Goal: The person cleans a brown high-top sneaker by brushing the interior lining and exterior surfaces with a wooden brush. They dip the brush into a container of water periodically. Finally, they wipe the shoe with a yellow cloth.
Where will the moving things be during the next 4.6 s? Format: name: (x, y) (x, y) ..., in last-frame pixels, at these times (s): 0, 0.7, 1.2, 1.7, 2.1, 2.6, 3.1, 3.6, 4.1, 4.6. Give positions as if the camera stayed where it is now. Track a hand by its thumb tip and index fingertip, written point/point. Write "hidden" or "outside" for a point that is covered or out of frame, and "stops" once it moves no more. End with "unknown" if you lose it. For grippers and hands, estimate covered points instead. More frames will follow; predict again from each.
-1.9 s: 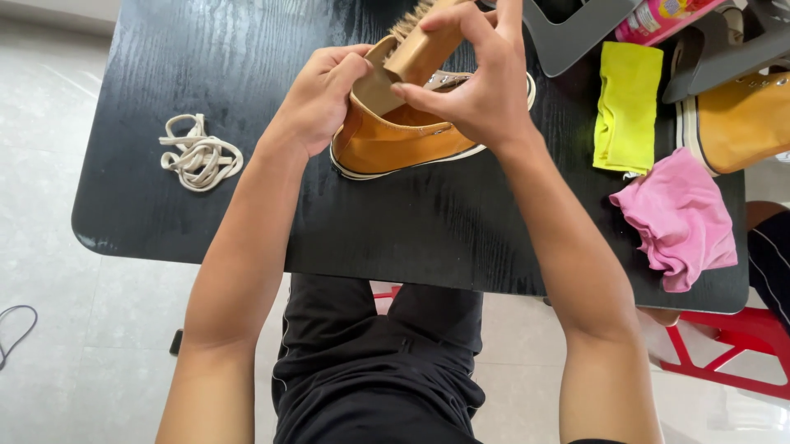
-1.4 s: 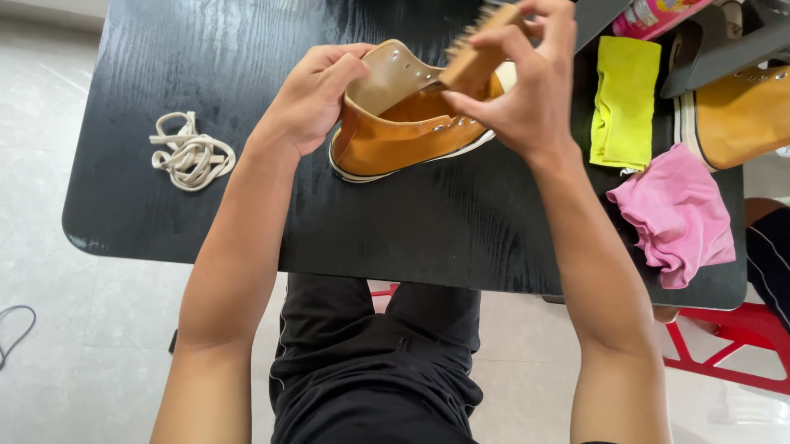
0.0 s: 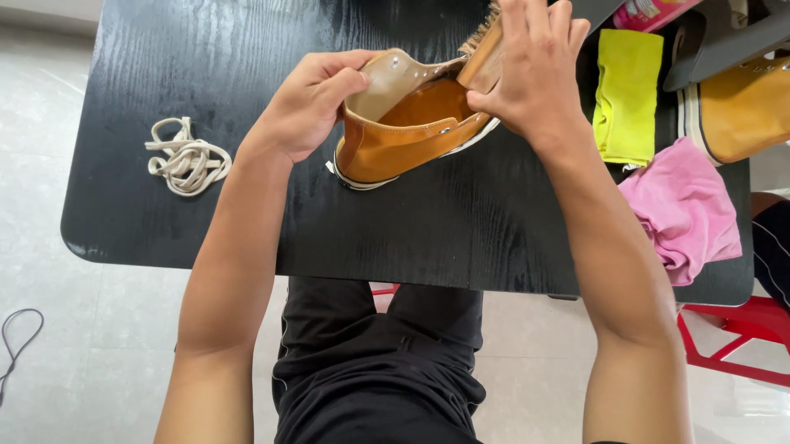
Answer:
brown high-top sneaker: (413, 121) (424, 104) (415, 103) (410, 105) (410, 106) (418, 124) (423, 130) (420, 133) (430, 145) (431, 141)
wooden shoe brush: (486, 52) (504, 73) (448, 101) (430, 117) (435, 118) (437, 120) (446, 120) (442, 122) (404, 110) (480, 152)
left hand: (366, 77)/(406, 69) (393, 125)/(389, 167) (404, 136)/(391, 167) (395, 134)/(381, 165) (390, 133)/(377, 162) (422, 134)/(379, 141) (423, 135)/(379, 139) (419, 136)/(382, 140) (412, 145)/(375, 147) (411, 130)/(373, 140)
right hand: (474, 95)/(500, 9) (504, 98)/(515, 52) (439, 125)/(438, 88) (422, 142)/(425, 99) (424, 137)/(430, 100) (431, 111)/(436, 110) (448, 114)/(443, 116) (448, 132)/(437, 110) (429, 129)/(409, 90) (487, 163)/(467, 136)

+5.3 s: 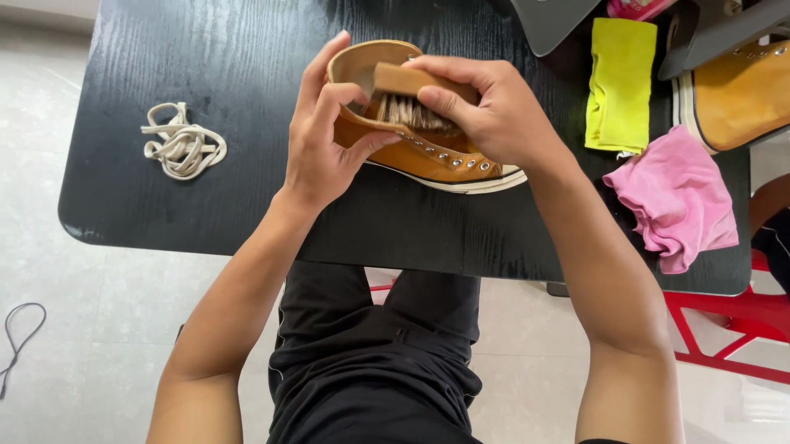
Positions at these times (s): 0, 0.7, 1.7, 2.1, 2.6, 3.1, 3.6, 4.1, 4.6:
brown high-top sneaker: (422, 138) (419, 135) (426, 128) (414, 119) (403, 122) (409, 120) (401, 119) (393, 120) (404, 116)
wooden shoe brush: (417, 94) (468, 134) (513, 150) (474, 95) (399, 49) (397, 83) (401, 57) (370, 31) (392, 3)
left hand: (400, 132)/(364, 102) (418, 162)/(363, 101) (408, 159)/(370, 48) (389, 83)/(360, 30) (349, 72)/(341, 74) (344, 63)/(356, 95) (346, 46)/(343, 60) (324, 24)/outside (346, 38)/outside
right hand: (423, 95)/(407, 76) (469, 130)/(458, 117) (517, 148)/(505, 129) (504, 107)/(491, 67) (408, 84)/(421, 37) (413, 104)/(397, 61) (406, 93)/(416, 15) (377, 68)/outside (388, 27)/(406, 5)

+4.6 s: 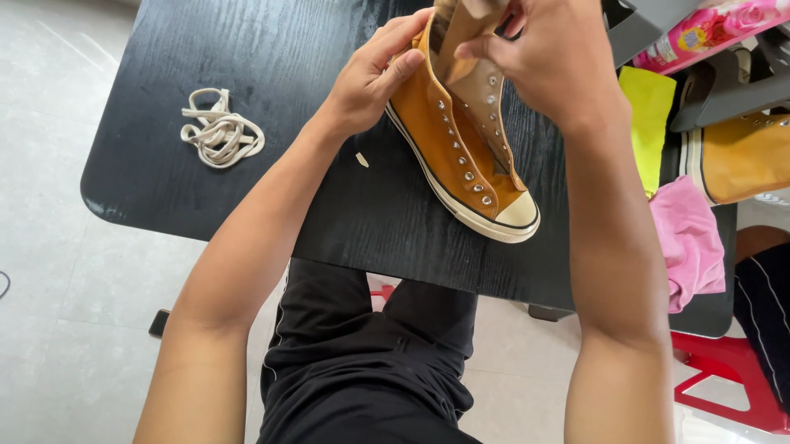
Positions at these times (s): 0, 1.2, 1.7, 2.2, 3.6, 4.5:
brown high-top sneaker: (457, 136) (456, 135) (460, 134) (465, 137) (471, 135) (472, 116)
wooden shoe brush: (469, 30) (461, 28) (456, 41) (469, 49) (546, 144) (561, 167)
left hand: (418, 55)/(431, 14) (442, 109)/(434, 14) (436, 97)/(432, 18) (437, 101)/(436, 22) (425, 168)/(440, 88) (437, 98)/(401, 108)
right hand: (460, 51)/(483, 34) (450, 67)/(472, 16) (447, 68)/(477, 25) (452, 75)/(500, 50) (553, 146)/(594, 154) (581, 167)/(602, 170)

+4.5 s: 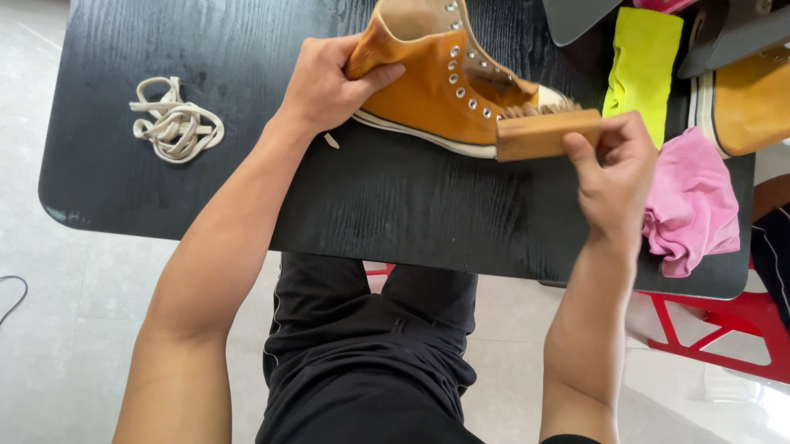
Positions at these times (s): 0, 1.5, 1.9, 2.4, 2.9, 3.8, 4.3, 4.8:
brown high-top sneaker: (442, 84) (450, 86) (461, 80) (462, 79) (466, 74) (456, 69) (451, 69) (448, 69)
wooden shoe brush: (546, 132) (501, 66) (528, 96) (504, 111) (423, 146) (596, 84) (527, 78) (460, 104)
left hand: (401, 67)/(363, 82) (412, 157)/(421, 85) (417, 159)/(426, 79) (398, 156)/(413, 95) (400, 159)/(415, 91) (390, 136)/(400, 83) (393, 132)/(399, 89) (390, 143)/(394, 101)
right hand: (567, 130)/(591, 132) (451, 103)/(517, 36) (490, 123)/(541, 67) (451, 142)/(506, 79) (397, 178)/(451, 102) (551, 106)/(625, 56) (493, 103)/(546, 48) (429, 134)/(472, 70)

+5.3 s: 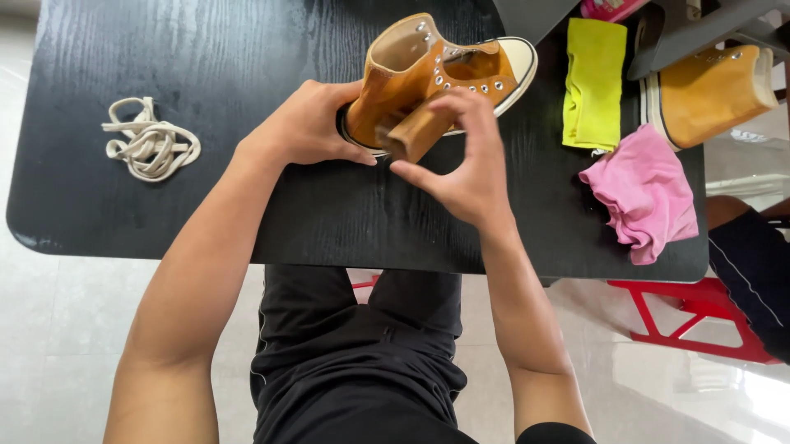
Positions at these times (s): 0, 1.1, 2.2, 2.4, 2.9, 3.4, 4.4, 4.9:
brown high-top sneaker: (434, 81) (442, 87) (444, 102) (444, 99) (433, 68) (434, 46) (427, 55) (429, 46)
wooden shoe brush: (417, 128) (456, 137) (571, 155) (546, 155) (542, 115) (532, 60) (546, 28) (552, 24)
left hand: (373, 163)/(380, 110) (393, 175)/(386, 90) (505, 128)/(491, 125) (508, 112)/(497, 113) (512, 53)/(505, 51) (470, 23)/(457, 39) (459, 43)/(454, 52) (464, 41)/(456, 49)
right hand: (397, 158)/(437, 105) (429, 174)/(466, 120) (549, 203)/(589, 150) (520, 185)/(553, 144) (511, 139)/(536, 100) (512, 81)/(535, 43) (498, 57)/(552, 11) (515, 51)/(565, 11)

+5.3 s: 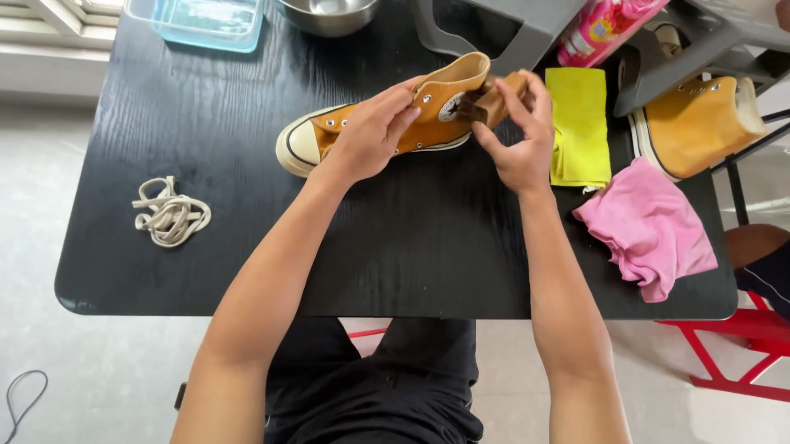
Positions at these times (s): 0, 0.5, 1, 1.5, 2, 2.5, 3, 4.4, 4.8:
wooden shoe brush: (496, 100) (492, 109) (495, 106) (466, 121) (429, 141) (446, 131) (461, 119) (471, 115) (435, 129)
left hand: (416, 106)/(398, 120) (412, 105)/(401, 117) (410, 102)/(401, 117) (411, 109)/(389, 129) (408, 104)/(394, 130) (406, 103)/(390, 127) (407, 104)/(394, 129) (414, 104)/(395, 134) (393, 89)/(403, 96)
right hand: (483, 119)/(503, 82) (473, 134)/(491, 98) (467, 133)/(495, 101) (435, 150)/(468, 114) (410, 170)/(441, 125) (424, 156)/(456, 118) (436, 151)/(466, 114) (442, 146)/(472, 116) (415, 158)/(441, 125)

